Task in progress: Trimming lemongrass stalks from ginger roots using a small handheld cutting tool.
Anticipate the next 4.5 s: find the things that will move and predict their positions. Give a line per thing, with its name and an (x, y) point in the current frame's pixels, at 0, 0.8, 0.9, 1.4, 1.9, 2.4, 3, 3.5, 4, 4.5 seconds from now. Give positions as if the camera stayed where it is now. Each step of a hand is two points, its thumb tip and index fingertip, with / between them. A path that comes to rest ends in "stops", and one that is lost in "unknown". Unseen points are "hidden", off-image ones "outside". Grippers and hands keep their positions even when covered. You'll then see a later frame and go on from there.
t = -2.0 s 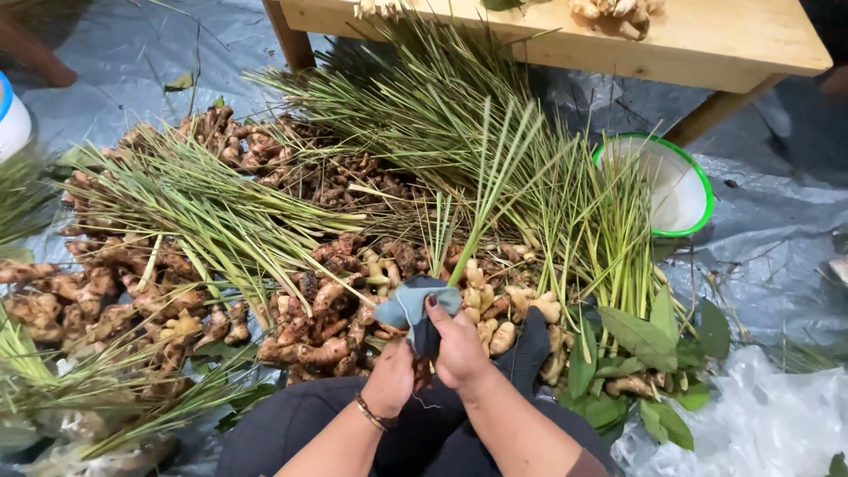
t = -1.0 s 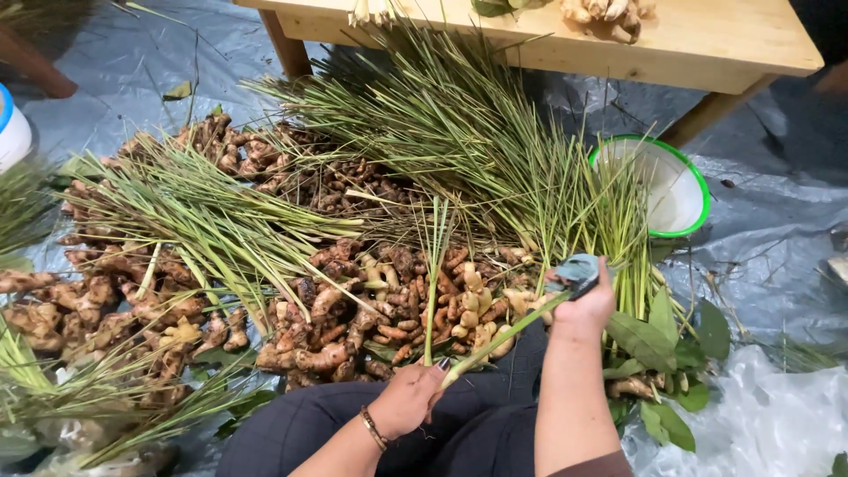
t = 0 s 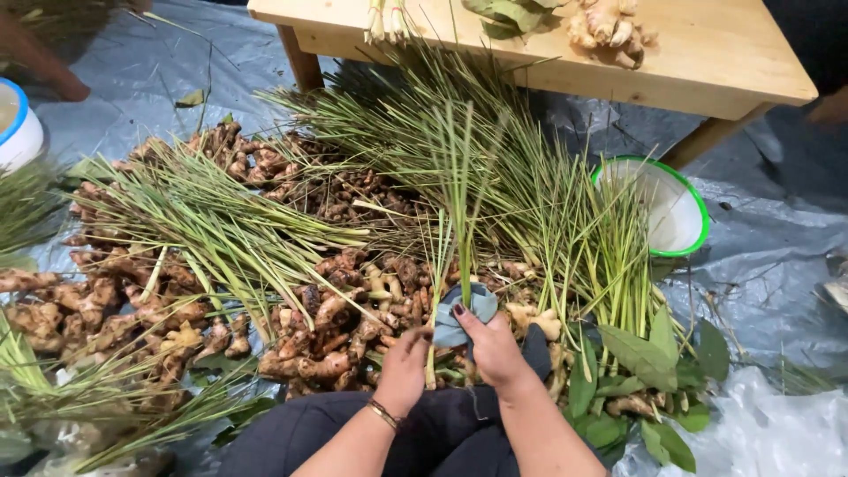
blue-grey cloth: (462, 313) (434, 323) (437, 321) (449, 312) (446, 301) (436, 317) (493, 297) (560, 284) (615, 281) (412, 289)
leafy green lemongrass stalk: (465, 252) (323, 282) (322, 285) (347, 251) (383, 233) (479, 252) (508, 285) (532, 313) (422, 238) (414, 241)
left hand: (423, 344)/(432, 335) (353, 292)/(376, 294) (340, 287)/(365, 287) (419, 314)/(422, 306) (402, 308)/(418, 320) (436, 336)/(446, 355) (452, 352)/(451, 381) (440, 372)/(430, 398) (377, 316)/(388, 341) (395, 314)/(417, 314)
right hand: (461, 311)/(452, 314) (428, 353)/(435, 358) (427, 353)/(439, 359) (430, 331)/(433, 342) (431, 307)/(426, 329) (450, 309)/(439, 309) (510, 280)/(502, 282) (582, 269)/(574, 269) (649, 279)/(636, 270) (420, 319)/(414, 333)

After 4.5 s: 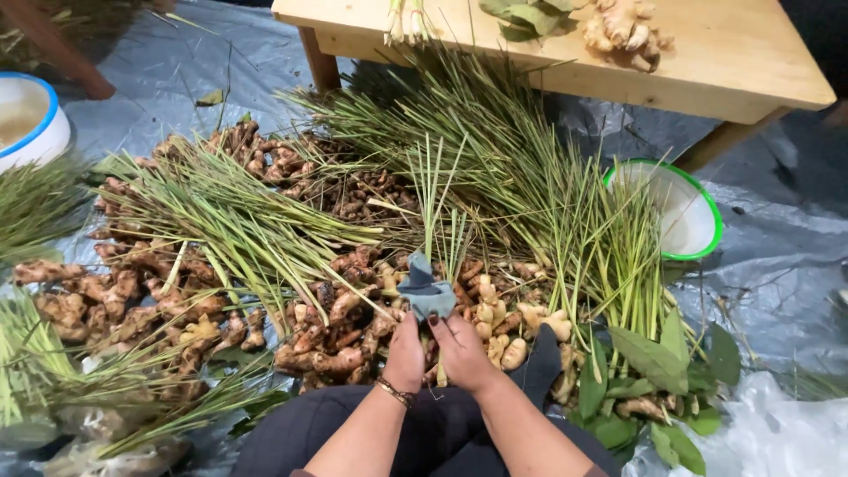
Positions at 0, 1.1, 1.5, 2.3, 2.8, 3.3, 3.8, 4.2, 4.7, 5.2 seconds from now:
blue-grey cloth: (425, 291) (459, 331) (463, 333) (483, 319) (469, 326) (451, 341) (462, 315) (455, 320) (458, 328) (458, 333)
leafy green lemongrass stalk: (428, 245) (451, 233) (428, 231) (330, 268) (324, 285) (323, 276) (353, 271) (355, 268) (366, 247) (380, 237)
left hand: (408, 317)/(428, 317) (449, 321)/(459, 307) (442, 320)/(452, 307) (415, 300)/(418, 287) (402, 295)/(412, 297) (406, 297)/(412, 303) (422, 306)/(422, 307) (425, 307)/(424, 310) (439, 324)/(441, 318) (440, 325)/(441, 317)
right hand: (433, 322)/(427, 335) (445, 346)/(438, 330) (450, 347)/(445, 337) (478, 332)/(476, 315) (463, 333)/(458, 320) (465, 340)/(457, 344) (458, 336)/(459, 313) (458, 339)/(455, 323) (462, 345)/(459, 334) (459, 348)/(456, 336)

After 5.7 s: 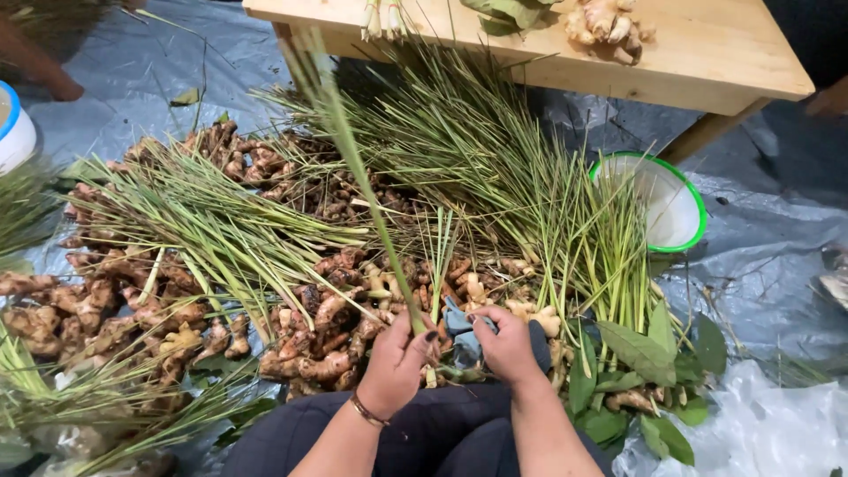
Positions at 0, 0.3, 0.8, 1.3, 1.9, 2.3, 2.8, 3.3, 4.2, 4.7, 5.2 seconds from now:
blue-grey cloth: (461, 330) (476, 315) (436, 293) (476, 305) (443, 336) (468, 329) (539, 309) (639, 305) (433, 355) (441, 344) (471, 319)
leafy green lemongrass stalk: (375, 212) (339, 229) (418, 239) (432, 242) (485, 253) (512, 272) (550, 314) (470, 276) (386, 271) (329, 281) (336, 343)
left hand: (429, 335)/(436, 332) (413, 310)/(418, 305) (440, 347)/(449, 335) (446, 339)/(456, 338) (431, 340)/(448, 334) (450, 360)/(463, 377) (470, 375)/(453, 411) (399, 341)/(395, 373) (422, 324)/(436, 316) (345, 286)/(359, 286) (446, 341)/(451, 330)
right hand: (476, 324)/(469, 317) (481, 307)/(487, 287) (450, 341)/(441, 309) (496, 320)/(491, 303) (442, 349)/(438, 323) (478, 318)/(468, 315) (562, 293)/(552, 287) (673, 314)/(659, 296) (427, 355)/(418, 358) (440, 351)/(429, 334) (481, 308)/(465, 315)

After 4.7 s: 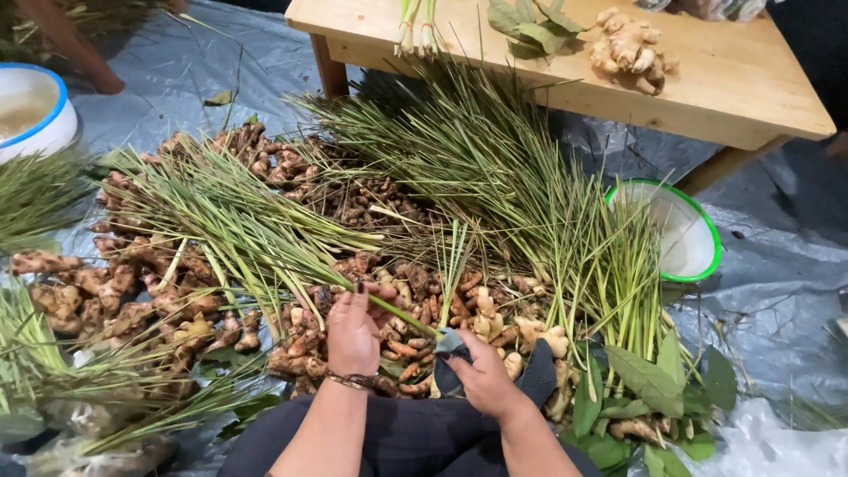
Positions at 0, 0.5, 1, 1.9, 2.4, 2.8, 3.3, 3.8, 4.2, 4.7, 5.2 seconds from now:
blue-grey cloth: (449, 352) (480, 330) (477, 322) (475, 324) (440, 337) (495, 328) (570, 320) (591, 324) (631, 337) (441, 326) (438, 347)
leafy green lemongrass stalk: (344, 282) (346, 344) (348, 343) (347, 344) (459, 271) (520, 291) (557, 343) (559, 353) (481, 308) (465, 264) (421, 268)
left hand: (360, 288)/(374, 290) (455, 349)/(460, 339) (451, 349)/(459, 336) (448, 347)/(458, 338) (441, 345)/(462, 346) (472, 376)/(475, 396) (492, 404)/(481, 427) (468, 409)/(453, 419) (399, 370)/(395, 392) (434, 354)/(450, 368) (431, 318)/(442, 314)
right hand: (447, 359)/(438, 342) (491, 320)/(473, 326) (489, 312)/(474, 319) (484, 314)/(469, 321) (448, 338)/(435, 336) (505, 309)/(498, 307) (593, 301)/(586, 305) (611, 310)/(607, 312) (649, 342)/(649, 327) (447, 333)/(436, 330) (431, 356)/(423, 343)

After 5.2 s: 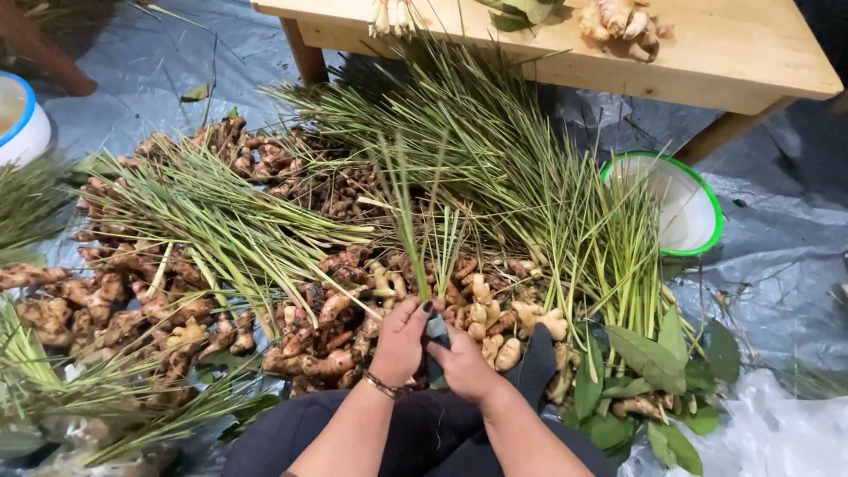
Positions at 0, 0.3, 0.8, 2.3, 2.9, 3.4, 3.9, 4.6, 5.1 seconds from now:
blue-grey cloth: (436, 338) (424, 357) (513, 317) (517, 297) (471, 321) (625, 297) (577, 295) (530, 304) (481, 323)
leafy green lemongrass stalk: (415, 258) (373, 255) (398, 265) (441, 277) (445, 284) stops
thin lemongrass stalk: hidden hidden hidden (492, 248) (402, 285) hidden hidden hidden hidden
long pale lemongrass stalk: hidden hidden hidden hidden hidden hidden (581, 256) (558, 248) (405, 187)
left hand: (427, 309)/(439, 305) (392, 296)/(405, 293) (403, 300)/(417, 303) (447, 320)/(451, 314) (419, 294)/(427, 295) (433, 312)/(437, 306) (439, 319)/(446, 316) (470, 341)/(480, 353) (422, 321)/(438, 329)
right hand: (429, 348)/(421, 334) (426, 366)/(419, 365) (512, 330)/(504, 309) (503, 315)/(505, 301) (468, 346)/(464, 327) (615, 301)/(621, 307) (575, 306)/(580, 311) (526, 301)/(531, 296) (503, 329)/(495, 309)

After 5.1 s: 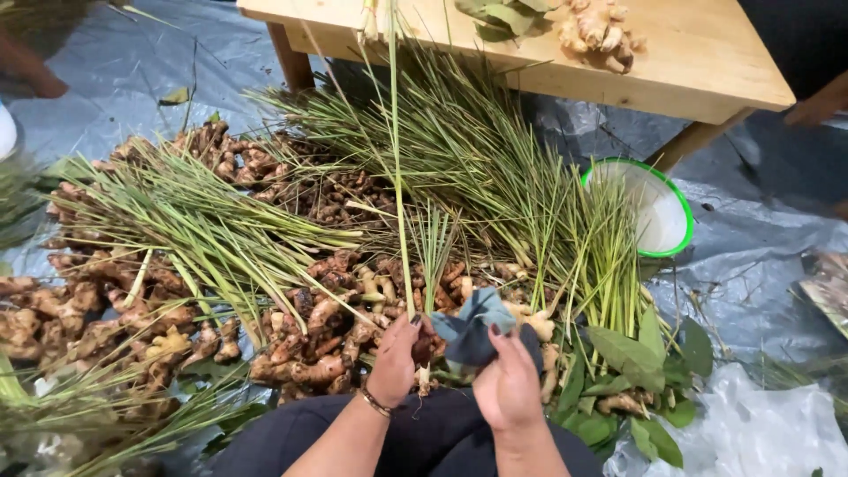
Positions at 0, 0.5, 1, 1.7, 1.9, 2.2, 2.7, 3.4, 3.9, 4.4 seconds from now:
blue-grey cloth: (473, 326) (463, 348) (557, 323) (628, 332) (641, 337) (651, 325) (493, 325) (436, 335) (462, 330) (502, 305)
long pale lemongrass stalk: (399, 192) (491, 226) (574, 301) (574, 348) (559, 349) (456, 220) (499, 226) (342, 265) (322, 284) (336, 273)
left hand: (414, 324)/(430, 333) (456, 370)/(463, 374) (479, 413)/(465, 427) (429, 407)/(414, 421) (394, 401)/(385, 415) (377, 341)/(371, 362) (471, 381)/(469, 402) (390, 302)/(408, 304) (332, 291)/(345, 289) (411, 308)/(419, 303)
right hand: (495, 332)/(487, 313) (460, 340)/(447, 343) (575, 298)/(563, 308) (650, 316)/(646, 319) (665, 325)/(657, 330) (680, 344)/(673, 312) (502, 300)/(483, 302) (435, 346)/(438, 346) (456, 338)/(447, 331) (512, 289)/(497, 286)

